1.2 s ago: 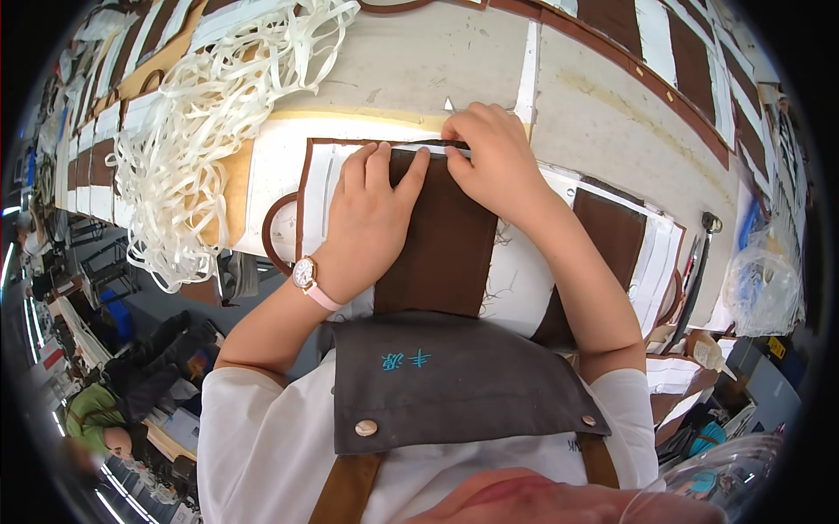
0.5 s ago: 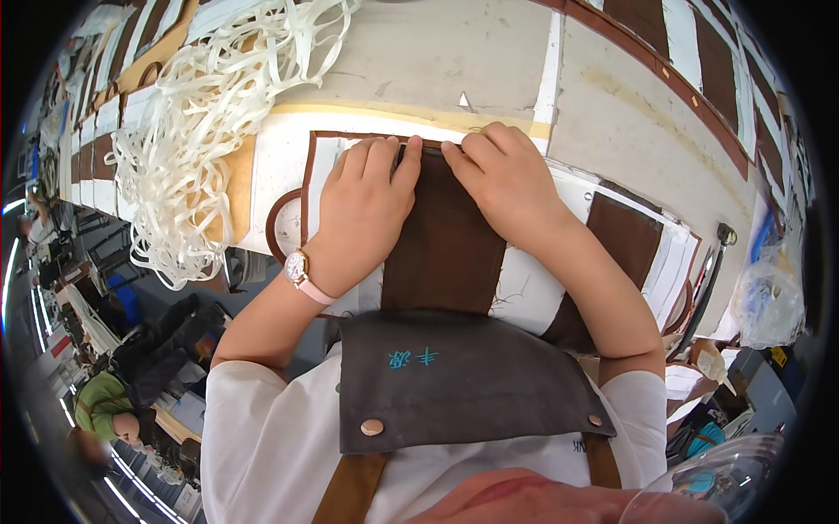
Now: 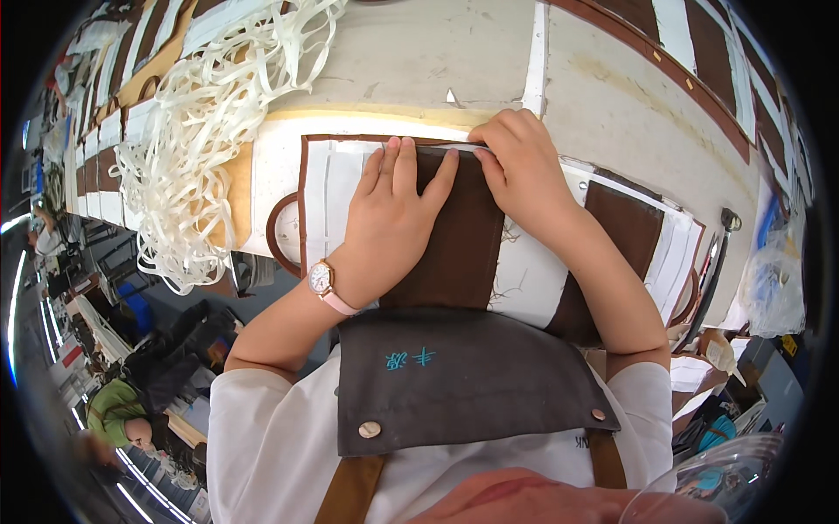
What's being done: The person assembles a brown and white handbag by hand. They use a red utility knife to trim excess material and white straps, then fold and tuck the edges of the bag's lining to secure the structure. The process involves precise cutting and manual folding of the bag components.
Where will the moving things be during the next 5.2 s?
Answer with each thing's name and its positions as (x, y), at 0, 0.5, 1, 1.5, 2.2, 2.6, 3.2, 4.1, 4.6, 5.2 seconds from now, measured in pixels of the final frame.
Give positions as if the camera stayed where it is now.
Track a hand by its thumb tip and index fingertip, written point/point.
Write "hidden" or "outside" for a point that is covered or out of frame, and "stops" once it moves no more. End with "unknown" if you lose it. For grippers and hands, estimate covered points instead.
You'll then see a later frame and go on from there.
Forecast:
brown and white handbag panel: (535, 252) (533, 252) (534, 253) (535, 253) (530, 252) (492, 231) (501, 231) (502, 229) stops
left hand: (420, 190)/(446, 153) (427, 183)/(448, 148) (408, 172)/(410, 135) (459, 191)/(479, 153) (428, 181)/(424, 137) (376, 165)/(375, 131) (443, 162)/(450, 126) (440, 169)/(474, 133) (443, 172)/(475, 137) (435, 167)/(466, 132)
right hand: (485, 150)/(477, 143) (487, 171)/(476, 156) (476, 168)/(460, 142) (502, 163)/(497, 154) (498, 182)/(501, 183) (466, 148)/(452, 133) (484, 135)/(480, 119) (486, 128)/(490, 121) (486, 133)/(484, 129) (502, 158)/(490, 146)

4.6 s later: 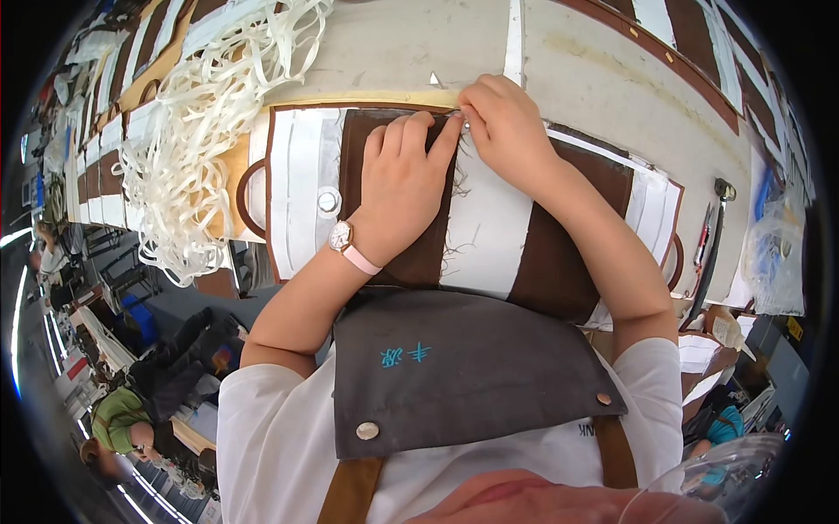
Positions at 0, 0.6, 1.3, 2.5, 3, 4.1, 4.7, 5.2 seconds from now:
left hand: (430, 153)/(459, 117) (423, 149)/(450, 113) (450, 148)/(453, 108) (473, 156)/(492, 120) (477, 154)/(481, 115) (477, 153)/(494, 120) (531, 180)/(542, 140) (528, 173)/(533, 133)
right hand: (470, 114)/(468, 110) (487, 136)/(474, 126) (480, 142)/(474, 131) (502, 110)/(504, 108) (515, 143)/(500, 126) (540, 161)/(532, 149) (560, 139)/(557, 129) (552, 163)/(542, 148)

